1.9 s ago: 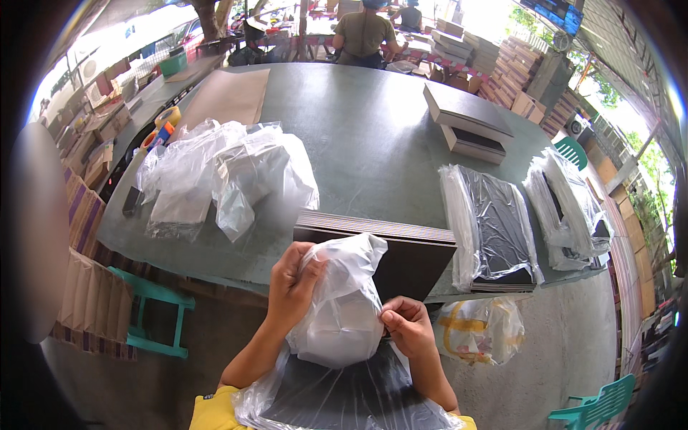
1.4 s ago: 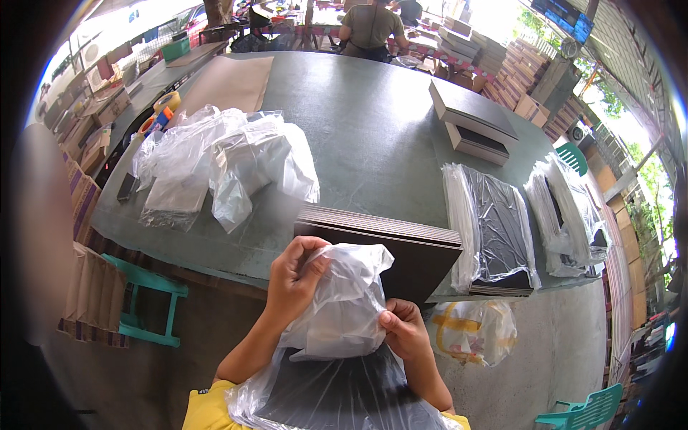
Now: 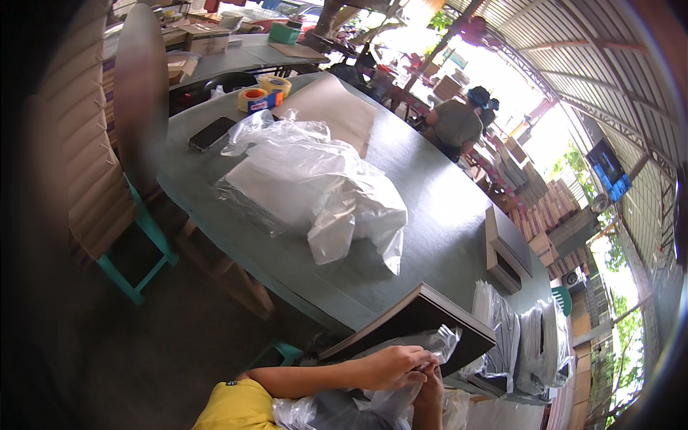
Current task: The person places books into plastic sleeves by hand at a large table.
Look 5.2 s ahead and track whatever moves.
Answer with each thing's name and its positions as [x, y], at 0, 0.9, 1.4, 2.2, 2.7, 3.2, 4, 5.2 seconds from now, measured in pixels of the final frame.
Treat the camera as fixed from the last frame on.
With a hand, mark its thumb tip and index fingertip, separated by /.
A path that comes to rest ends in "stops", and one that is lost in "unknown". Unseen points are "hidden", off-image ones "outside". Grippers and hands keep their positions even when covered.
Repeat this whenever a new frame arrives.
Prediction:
clear plastic sleeve: [414, 371] [410, 365] [431, 365] [396, 348] [412, 396] [434, 395] [459, 352] [436, 347]
thin black and white book: [414, 328] [414, 328] [414, 328] [414, 328] [414, 328] [414, 328] [414, 328] [394, 361]
left hand: [424, 380]/[435, 362] [420, 357]/[431, 348] [220, 280]/[218, 286] [345, 294]/[342, 298] [430, 391]/[437, 385] [454, 395]/[450, 395] [422, 356]/[420, 350] [397, 315]/[436, 295]
right hand: [433, 365]/[422, 357] [427, 367]/[420, 359] [497, 375]/[489, 364] [469, 378]/[463, 383] [468, 390]/[476, 370] [428, 425]/[421, 419] [464, 383]/[470, 381] [487, 373]/[494, 352]

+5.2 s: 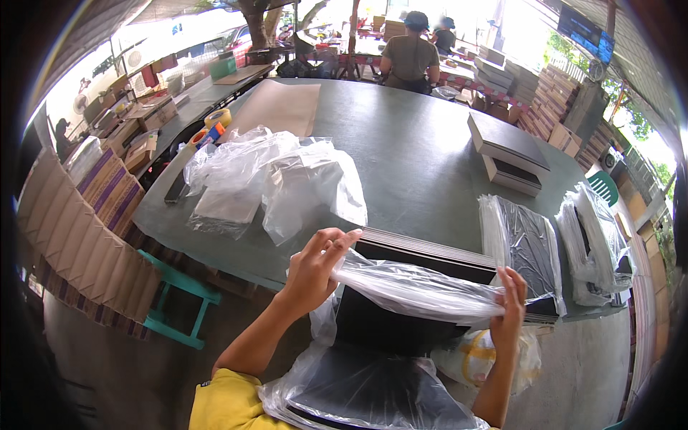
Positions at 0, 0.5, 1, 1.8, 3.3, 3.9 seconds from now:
clear plastic sleeve: [417, 290] [417, 305] [422, 326] [393, 364] [398, 388] [398, 388]
clear plastic sleeve: [323, 320] [323, 320] [323, 320] hidden [357, 339] [416, 298]
thin black and white book: [398, 317] [398, 328] [402, 347] [392, 367] [397, 389] [397, 389]
left hand: [333, 268]/[356, 233] [331, 287]/[352, 260] [330, 307]/[343, 287] [331, 341]/[327, 338] [358, 346]/[361, 340] [405, 316]/[406, 296]
right hand: [501, 306]/[498, 277] [501, 312]/[500, 289] [505, 345]/[506, 327] [412, 366]/[411, 366] [413, 366]/[412, 360] [422, 316]/[416, 295]

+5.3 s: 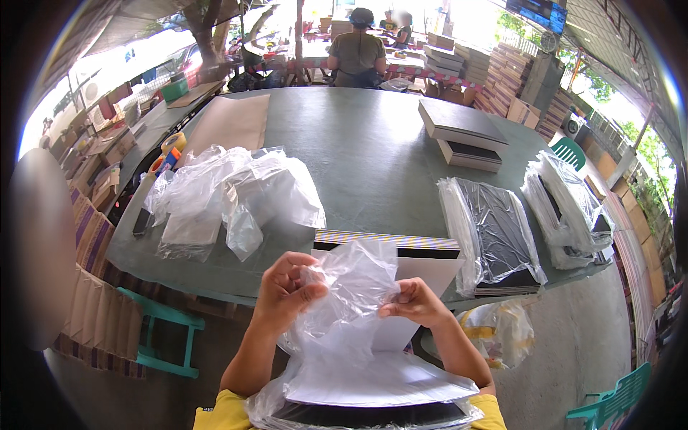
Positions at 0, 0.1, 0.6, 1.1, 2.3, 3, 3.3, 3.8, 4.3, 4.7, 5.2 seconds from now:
clear plastic sleeve: [344, 296] [343, 290] [347, 292] [349, 313] [412, 312] [387, 340] [373, 304] [384, 306] [429, 324] [381, 273] [380, 291]
thin black and white book: [409, 285] [409, 285] [409, 285] [409, 285] [409, 285] [409, 285] [409, 285] [409, 285] [409, 285] [371, 305] [366, 318]
left hand: [321, 288]/[313, 265] [309, 274]/[299, 256] [309, 281]/[299, 267] [341, 312]/[330, 312] [379, 330]/[389, 316] [340, 358]/[337, 343] [314, 319]/[312, 313] [311, 332]/[314, 326] [340, 371]/[333, 369] [292, 264]/[305, 235] [293, 288]/[306, 260]
right hand: [384, 313]/[376, 301] [392, 305]/[388, 302] [403, 317]/[398, 319] [400, 304]/[395, 315] [450, 292]/[435, 276] [425, 349]/[436, 333] [422, 345]/[427, 340] [432, 329]/[440, 317] [485, 266]/[486, 256] [472, 286]/[465, 257] [478, 288]/[470, 271]

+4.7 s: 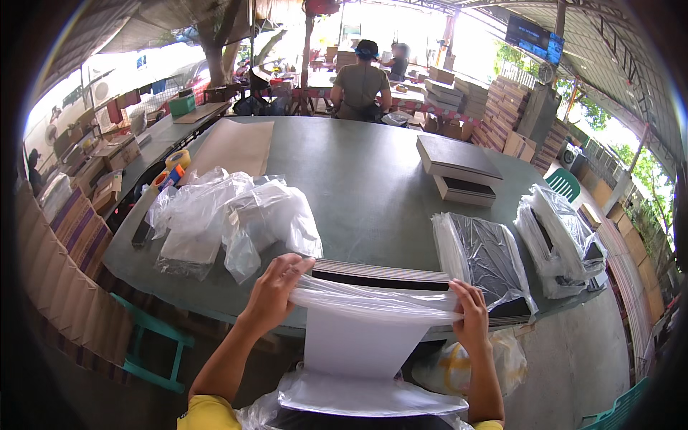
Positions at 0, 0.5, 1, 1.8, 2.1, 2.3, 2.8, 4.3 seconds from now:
clear plastic sleeve: [374, 301] [369, 315] [379, 317] [373, 405] [344, 400] stops
clear plastic sleeve: hidden hidden hidden hidden hidden hidden [233, 214] [246, 174]
thin black and white book: [363, 331] [356, 341] [359, 344] [373, 406] [351, 404] stops
left hand: [289, 289]/[304, 263] [290, 311]/[305, 286] [296, 312]/[308, 293] [295, 367]/[299, 363] [264, 376]/[279, 371] [316, 411]/[330, 413] [266, 266]/[267, 263] [248, 189]/[234, 172]
right hand: [462, 316]/[456, 289] [468, 318]/[460, 303] [463, 323]/[465, 315] [396, 375]/[397, 373] [452, 375]/[436, 377] [395, 415]/[377, 416] [372, 382]/[371, 380] [374, 380]/[372, 377]

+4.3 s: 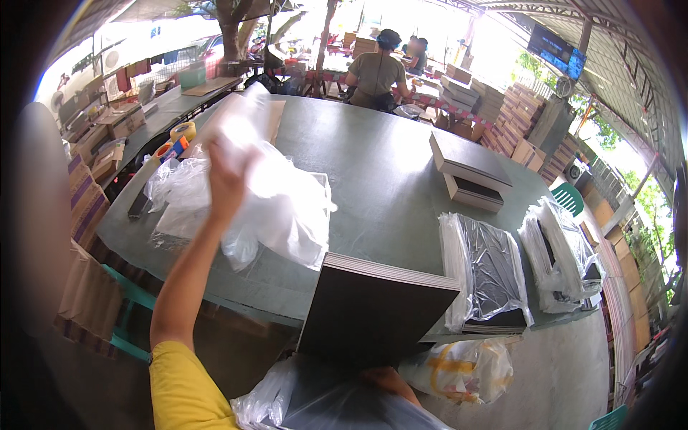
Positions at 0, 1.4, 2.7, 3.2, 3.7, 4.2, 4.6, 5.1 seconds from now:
clear plastic sleeve: [253, 150] [356, 312] [346, 327] [351, 343] [377, 336] [368, 317] [375, 331] [375, 330]
left hand: [253, 168]/[240, 147] [338, 289]/[344, 303] [305, 321]/[301, 318] [391, 345]/[383, 326] [320, 295]/[314, 293] [393, 344]/[385, 335] [381, 326]/[380, 331] [385, 325]/[381, 321]
right hand: [363, 375]/[361, 371] [396, 328]/[383, 319] [417, 322]/[412, 326] [391, 326]/[393, 337] [446, 319]/[434, 320] [398, 328]/[393, 332] [408, 317]/[399, 327] [400, 315]/[397, 323]

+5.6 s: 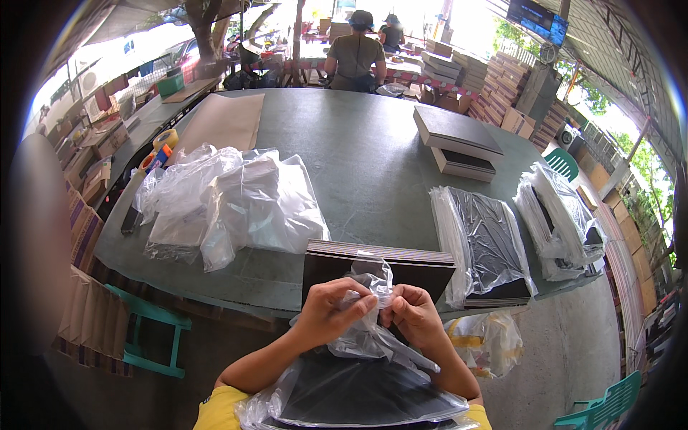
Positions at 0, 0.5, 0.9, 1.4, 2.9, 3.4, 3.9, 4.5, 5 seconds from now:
clear plastic sleeve: [371, 317] [368, 315] [363, 306] [393, 330] [419, 316] [399, 336] [375, 297] [380, 319] [366, 355]
thin black and white book: [400, 279] [400, 279] [400, 279] [400, 279] [400, 279] [400, 279] [355, 328] [370, 345] [367, 361]
left hand: [370, 303]/[367, 301] [379, 311]/[372, 305] [294, 273]/[295, 274] [395, 366]/[394, 352] [343, 366]/[341, 359] [315, 372]/[311, 363] [289, 280]/[308, 247] [289, 317]/[293, 301] [289, 350]/[290, 352]
right hand: [398, 300]/[391, 311] [389, 303]/[388, 310] [441, 297]/[433, 309] [438, 345]/[445, 307] [458, 313]/[457, 303] [474, 310]/[473, 297] [467, 305]/[454, 272] [467, 322]/[466, 309] [397, 368]/[391, 365]

